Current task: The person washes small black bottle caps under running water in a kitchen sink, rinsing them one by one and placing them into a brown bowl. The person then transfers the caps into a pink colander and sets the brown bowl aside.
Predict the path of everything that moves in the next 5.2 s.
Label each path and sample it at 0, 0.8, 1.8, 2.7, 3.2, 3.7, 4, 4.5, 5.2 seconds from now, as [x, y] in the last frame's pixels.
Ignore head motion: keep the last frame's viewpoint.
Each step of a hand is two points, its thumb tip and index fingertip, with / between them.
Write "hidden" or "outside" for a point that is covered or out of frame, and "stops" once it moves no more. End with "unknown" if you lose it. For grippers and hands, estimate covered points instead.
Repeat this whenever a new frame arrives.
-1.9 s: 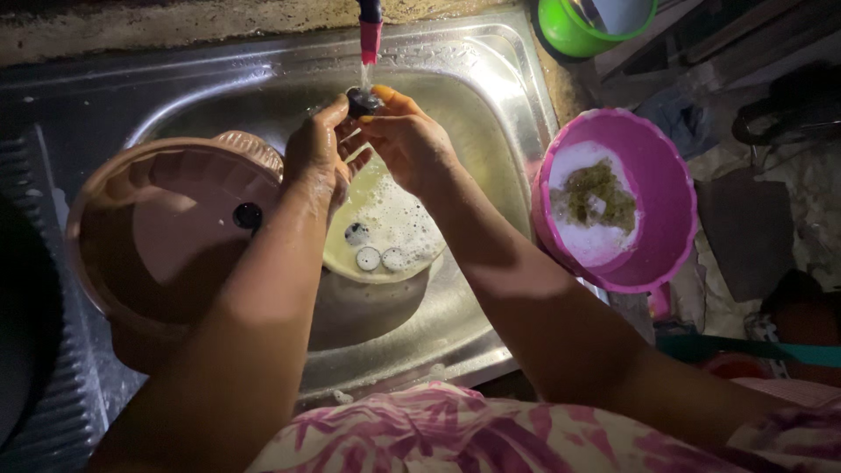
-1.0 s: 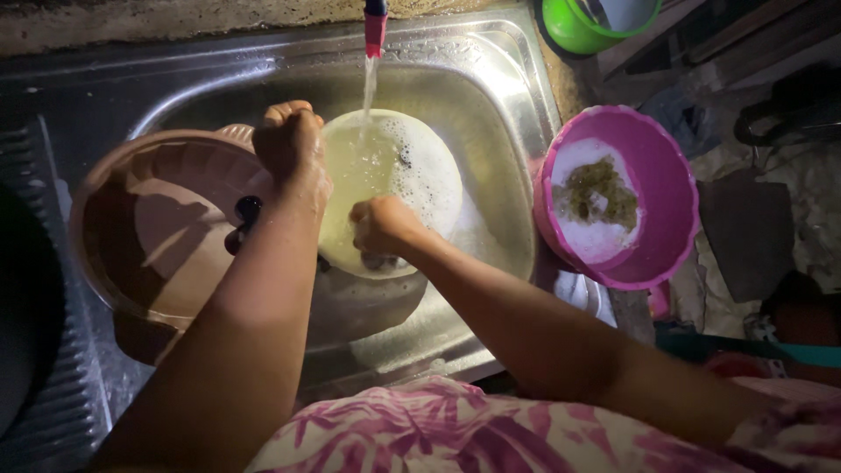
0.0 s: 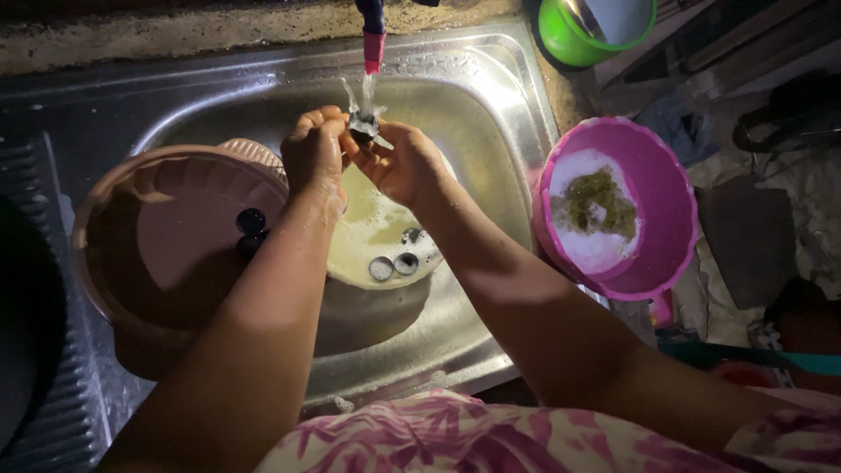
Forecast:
black bottle cap: [364, 126] [327, 184] hidden hidden hidden hidden hidden hidden hidden
black bottle cap: hidden hidden [363, 136] [356, 125] [288, 194] [219, 263] hidden hidden hidden
black bottle cap: hidden hidden hidden hidden hidden [360, 216] [352, 134] [361, 133] [351, 133]
left hand: [342, 122]/[344, 113] [274, 107]/[276, 88] [343, 136]/[346, 131] [336, 127]/[343, 113] [272, 112]/[274, 94] [300, 134]/[308, 126] [337, 141]/[343, 132] [338, 133]/[341, 124] [321, 125]/[325, 116]
right hand: [380, 126]/[363, 125] [326, 175]/[328, 182] [375, 135]/[368, 121] [372, 119]/[353, 129] [303, 207]/[295, 205] [365, 225]/[362, 209] [348, 149]/[353, 122] [378, 128]/[356, 136] [358, 134]/[360, 135]

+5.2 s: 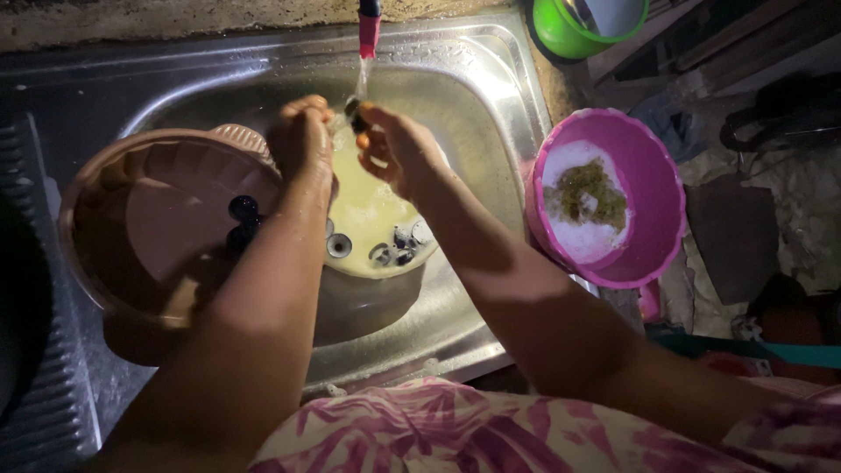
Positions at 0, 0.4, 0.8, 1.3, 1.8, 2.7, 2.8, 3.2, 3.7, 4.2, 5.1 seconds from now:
black bottle cap: [327, 229] [327, 229] [358, 176] [363, 114] [360, 107] hidden hidden hidden hidden hidden hidden
black bottle cap: [339, 246] [339, 246] [339, 246] [339, 246] [339, 246] [356, 224] [358, 223] [362, 217] [369, 107] [360, 103] hidden
left hand: [325, 105]/[329, 95] [298, 80]/[302, 69] [302, 122]/[308, 111] [346, 118]/[353, 119] [340, 114]/[347, 116] [278, 144]/[241, 126] [265, 153]/[230, 135] [329, 127]/[329, 131] [337, 90]/[345, 103] [341, 100]/[348, 106] [335, 117]/[313, 98]
right hand: [363, 116]/[364, 116] [317, 212]/[323, 188] [355, 188]/[361, 170] [375, 115]/[369, 99] [375, 101]/[368, 90] [377, 234]/[376, 201] [379, 225]/[377, 209] [366, 231]/[359, 217] [377, 97]/[354, 102] [366, 91]/[351, 93] [370, 186]/[373, 181]

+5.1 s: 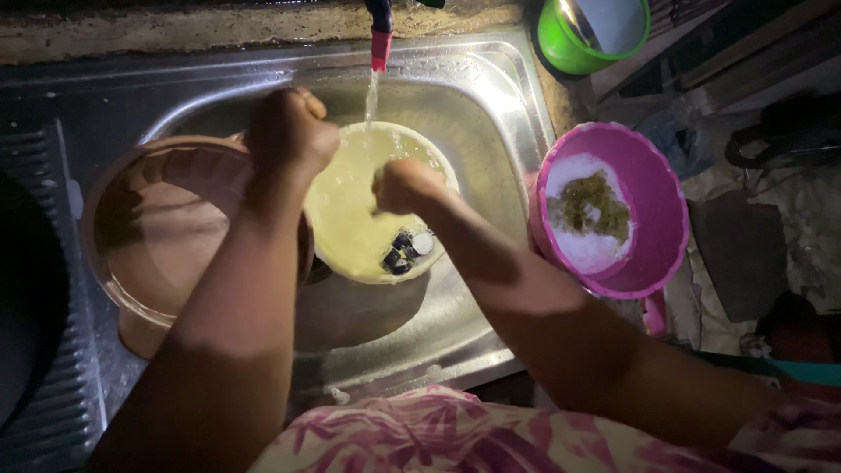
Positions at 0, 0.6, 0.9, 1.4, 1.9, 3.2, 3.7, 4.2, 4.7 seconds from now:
black bottle cap: [403, 242] [373, 182] [369, 133] [361, 114] [369, 126] hidden hidden hidden hidden
black bottle cap: hidden [389, 257] [389, 257] [389, 257] [389, 257] [355, 131] [359, 124] [354, 131] hidden
black bottle cap: hidden [397, 269] [397, 269] [397, 269] [397, 269] [397, 269] [397, 269] [397, 269] [387, 251]
left hand: [342, 132]/[321, 114] [342, 134]/[339, 141] [352, 119]/[360, 128] [354, 119]/[361, 123] [369, 119]/[359, 116] [340, 114]/[352, 130] [344, 111]/[352, 123] [364, 125]/[346, 118] [284, 187]/[274, 184]
right hand: [374, 199]/[377, 195] [374, 174]/[377, 177] [376, 123]/[367, 135] [375, 115]/[370, 106] [385, 122]/[372, 133] [368, 125]/[360, 120] [376, 117]/[363, 125] [365, 140]/[359, 149] [398, 269]/[387, 257]

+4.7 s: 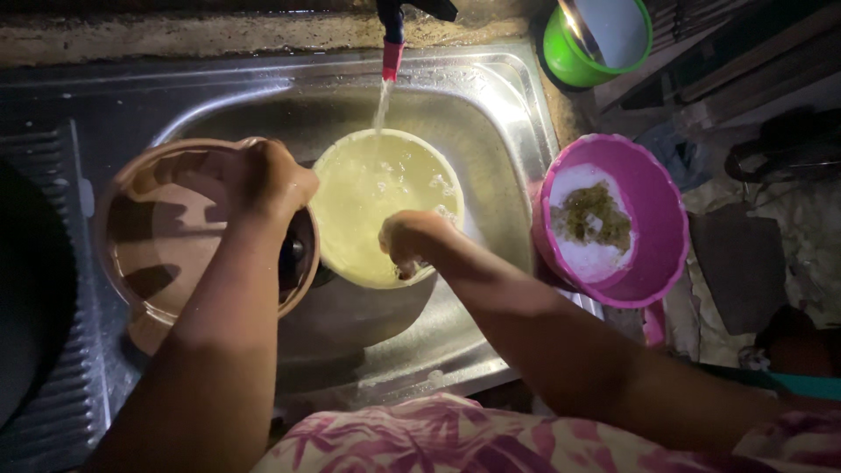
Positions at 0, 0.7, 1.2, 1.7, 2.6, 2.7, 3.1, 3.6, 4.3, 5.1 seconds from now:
black bottle cap: [393, 254] [380, 228] [369, 131] [369, 146] hidden hidden hidden hidden hidden hidden
black bottle cap: [412, 258] [412, 258] [412, 258] [412, 258] [412, 258] [412, 258] [412, 258] [412, 258] [412, 258] [361, 142]
left hand: [293, 186]/[283, 183] [351, 163]/[347, 168] [350, 129]/[355, 143] [366, 126]/[367, 125] [388, 103]/[383, 112] [390, 102]/[386, 111] [391, 93]/[391, 102] [378, 120]/[380, 129] [307, 158]/[294, 160] [351, 124]/[363, 136]
right hand: [402, 273]/[391, 261] [363, 232]/[376, 237] [382, 125]/[370, 124] [375, 136]/[370, 136] [382, 113]/[381, 114] [380, 115]/[380, 113] [375, 119]/[376, 115] [386, 133]/[393, 112] [391, 268]/[382, 242] [361, 143]/[372, 123]

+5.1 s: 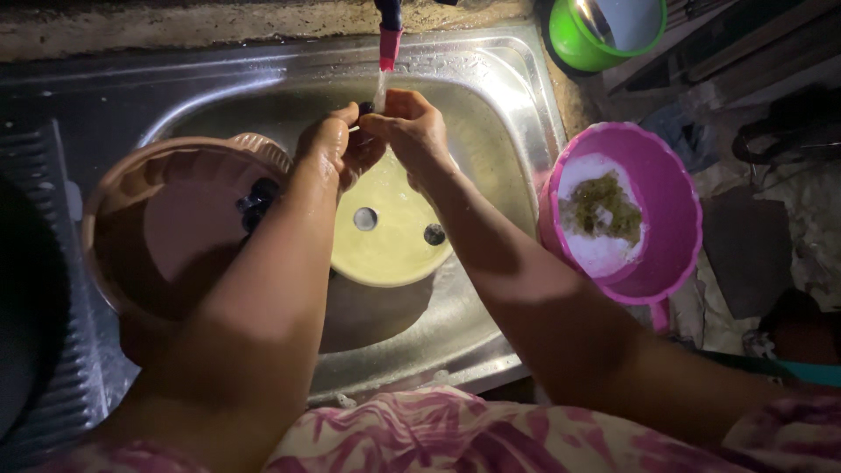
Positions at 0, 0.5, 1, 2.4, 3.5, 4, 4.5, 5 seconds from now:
black bottle cap: [365, 218] hidden hidden hidden [368, 128] hidden hidden hidden
black bottle cap: [434, 234] [434, 234] [434, 234] [434, 234] [434, 234] [393, 174] [353, 115] [353, 103]
left hand: [356, 101]/[368, 113] [363, 89]/[365, 107] [356, 96]/[374, 100] [335, 141]/[338, 143] [363, 116]/[368, 132] [244, 187]/[221, 179] [337, 109]/[346, 123] [351, 112]/[367, 111]
right hand: [367, 119]/[378, 98] [381, 102]/[376, 98] [372, 106]/[376, 89] [356, 143]/[361, 139] [376, 110]/[371, 127] [404, 250]/[404, 229] [375, 104]/[358, 106] [350, 127]/[360, 100]

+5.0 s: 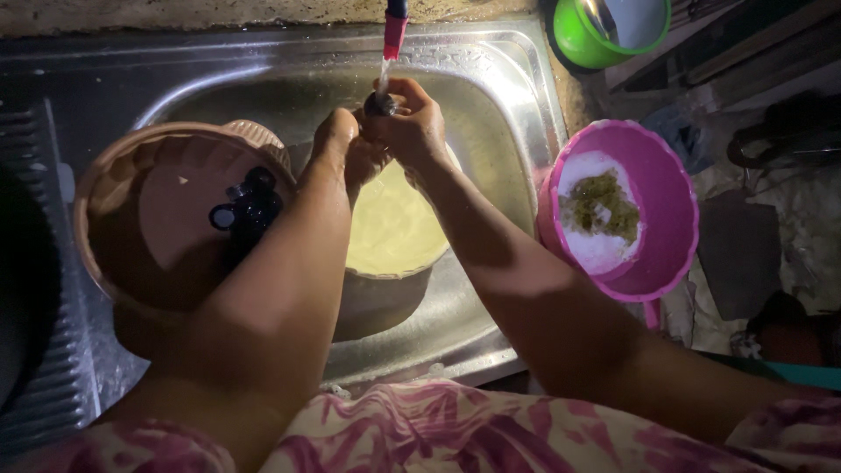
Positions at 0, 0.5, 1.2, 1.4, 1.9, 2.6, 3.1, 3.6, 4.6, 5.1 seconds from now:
brown plastic bowl: [189, 222] [189, 222] [196, 224] [201, 222] [217, 160] [305, 161] [374, 168] [365, 170] [282, 182] [184, 168]
left hand: [363, 103]/[381, 103] [364, 99]/[376, 100] [189, 140]/[150, 113] [125, 204]/[78, 195] [107, 174]/[98, 171] [333, 92]/[260, 92] [295, 32]/[274, 100] [300, 18]/[293, 113] [225, 116]/[181, 131] [101, 109]/[57, 121]
right hand: [364, 121]/[375, 92] [385, 89]/[373, 100] [296, 212]/[302, 226] [310, 253]/[315, 241] [403, 182]/[413, 143] [364, 218]/[356, 203] [404, 203]/[378, 200] [408, 200]/[388, 198] [354, 196]/[356, 143] [375, 172]/[380, 155]

